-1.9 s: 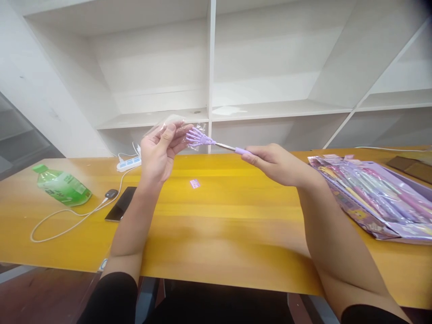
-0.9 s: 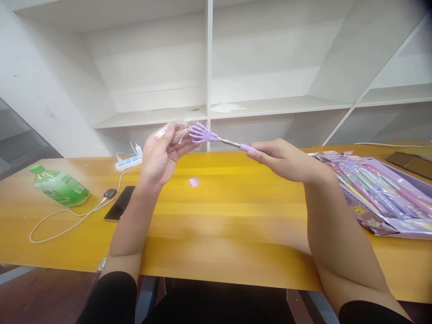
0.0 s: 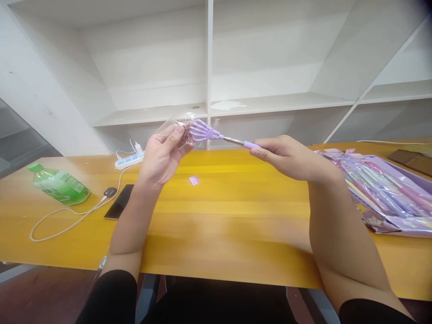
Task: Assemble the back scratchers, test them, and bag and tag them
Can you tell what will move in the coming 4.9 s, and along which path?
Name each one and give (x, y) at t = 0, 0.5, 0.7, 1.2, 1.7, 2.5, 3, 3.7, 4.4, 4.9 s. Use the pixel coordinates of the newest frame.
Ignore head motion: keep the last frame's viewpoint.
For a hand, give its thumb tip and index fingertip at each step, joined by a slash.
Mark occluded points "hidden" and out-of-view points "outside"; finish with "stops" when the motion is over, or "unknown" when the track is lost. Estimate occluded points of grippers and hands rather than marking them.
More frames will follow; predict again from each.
purple back scratcher: (240, 143) (238, 145) (231, 145) (215, 145) (196, 135) (192, 135) (191, 134) (199, 132) (221, 127) (198, 133)
clear plastic bag: (181, 129) (188, 130) (190, 131) (187, 134) (147, 119) (169, 125) (187, 131) (192, 124) (219, 115) (178, 110)
left hand: (186, 125)/(187, 125) (195, 131)/(190, 130) (203, 135)/(199, 136) (223, 148)/(217, 148) (192, 123)/(193, 131) (207, 132)/(212, 144) (232, 153)/(232, 162) (232, 157)/(229, 150) (237, 168)/(233, 167) (227, 164)/(227, 146)
right hand: (247, 149)/(267, 159) (243, 152)/(261, 162) (238, 154)/(251, 165) (229, 157)/(227, 141) (233, 158)/(236, 150) (232, 153)/(228, 154) (231, 159)/(229, 158) (230, 163)/(228, 167) (230, 162)/(231, 167) (226, 163)/(233, 160)

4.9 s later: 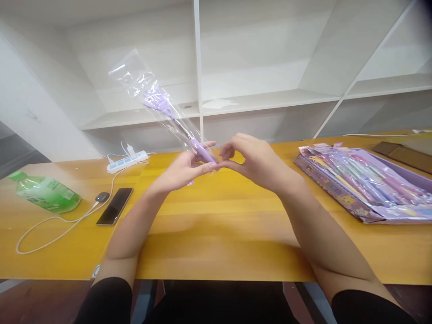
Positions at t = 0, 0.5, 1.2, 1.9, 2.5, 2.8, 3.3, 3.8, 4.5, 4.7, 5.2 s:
purple back scratcher: (187, 134) (186, 139) (181, 139) (182, 141) (182, 143) (189, 142) (193, 143) (196, 146) (190, 173) (192, 181) (187, 191)
clear plastic bag: (165, 112) (167, 120) (162, 120) (164, 120) (163, 121) (176, 122) (185, 128) (190, 137) (189, 167) (191, 173) (186, 182)
left hand: (217, 165)/(217, 146) (222, 176)/(221, 158) (221, 175)/(217, 158) (221, 183)/(214, 168) (219, 183)/(215, 171) (217, 183)/(216, 171) (214, 187)/(214, 176) (201, 158)/(200, 157) (181, 131)/(173, 132) (189, 139)/(179, 132) (184, 134)/(181, 137)
right hand: (217, 163)/(223, 160) (216, 168)/(223, 162) (209, 171)/(216, 176) (212, 174)/(211, 186) (216, 174)/(219, 189) (217, 176)/(216, 192) (221, 182)/(217, 199) (218, 184)/(226, 194) (212, 204)/(209, 210) (208, 211)/(208, 216) (210, 214)/(203, 217)

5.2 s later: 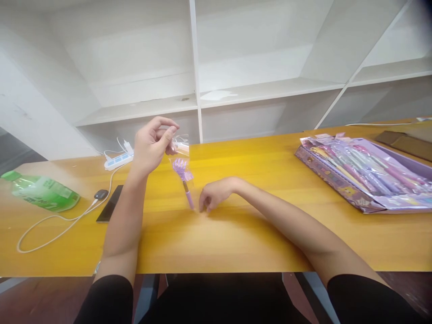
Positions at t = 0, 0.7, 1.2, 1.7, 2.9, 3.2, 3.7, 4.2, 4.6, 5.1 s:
purple back scratcher: (186, 186) (182, 181) (182, 181) (181, 181) (180, 182) (186, 185) (200, 201) stops
clear plastic bag: (184, 177) (183, 174) (183, 175) (181, 174) (179, 175) (185, 176) (198, 189) stops
small purple paper tag: (189, 176) (191, 179) (199, 185) (202, 187) (196, 168) (204, 141) (209, 131) (196, 150) (194, 156) (195, 158)
left hand: (180, 127)/(177, 130) (176, 147)/(185, 155) (177, 157)/(178, 154) (178, 146)/(174, 145) (178, 139)/(174, 141) (182, 140)/(178, 137) (196, 147)/(187, 143) (196, 151)/(187, 143) (196, 151)/(190, 142) (195, 150)/(189, 139)
right hand: (210, 209)/(203, 212) (191, 185)/(189, 179) (200, 192)/(197, 178) (205, 193)/(203, 185) (201, 163)/(202, 170) (213, 144)/(209, 140) (224, 138)/(228, 131) (211, 150)/(215, 149) (211, 154)/(208, 153) (212, 155)/(206, 157)

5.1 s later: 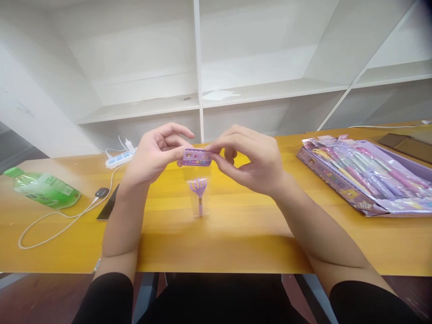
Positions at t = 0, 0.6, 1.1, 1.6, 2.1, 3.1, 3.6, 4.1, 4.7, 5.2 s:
purple back scratcher: (200, 200) (199, 198) (198, 197) (199, 199) (203, 190) (197, 184) (201, 183) (208, 184) stops
clear plastic bag: (198, 189) (197, 187) (196, 187) (197, 188) (204, 182) (198, 175) (203, 176) (208, 177) stops
small purple paper tag: (197, 157) (195, 165) (194, 168) (196, 170) (204, 154) (200, 146) (205, 149) stops
left hand: (197, 149)/(191, 139) (198, 148)/(194, 138) (200, 148)/(195, 138) (200, 149)/(194, 138) (207, 164)/(206, 156) (202, 160)/(198, 151) (207, 159)/(204, 155) (210, 155)/(206, 155) (204, 156)/(205, 155) (199, 157)/(204, 154)
right hand: (214, 155)/(208, 156) (210, 162)/(202, 165) (208, 168)/(199, 169) (198, 172)/(202, 144) (210, 147)/(203, 149) (214, 155)/(207, 154) (208, 150)/(211, 144) (207, 154)/(215, 153) (208, 158)/(214, 152) (211, 157)/(212, 154)

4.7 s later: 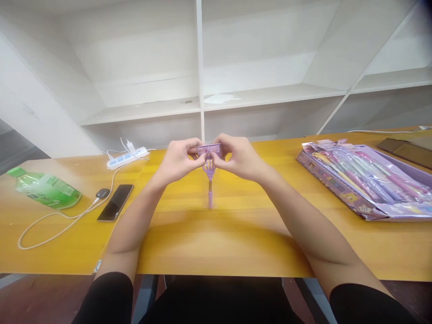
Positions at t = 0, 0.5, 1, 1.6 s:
purple back scratcher: (210, 185) (209, 186) (209, 186) (197, 172)
clear plastic bag: (210, 178) (209, 178) (209, 179) (197, 165)
small purple paper tag: (209, 151) (207, 151) (207, 152) (193, 139)
left hand: (205, 158)/(207, 157) (201, 159)/(205, 157) (199, 161)/(204, 157) (188, 145)/(187, 142)
right hand: (210, 160)/(216, 155) (213, 159)/(214, 156) (216, 159)/(212, 156) (197, 184)/(201, 178)

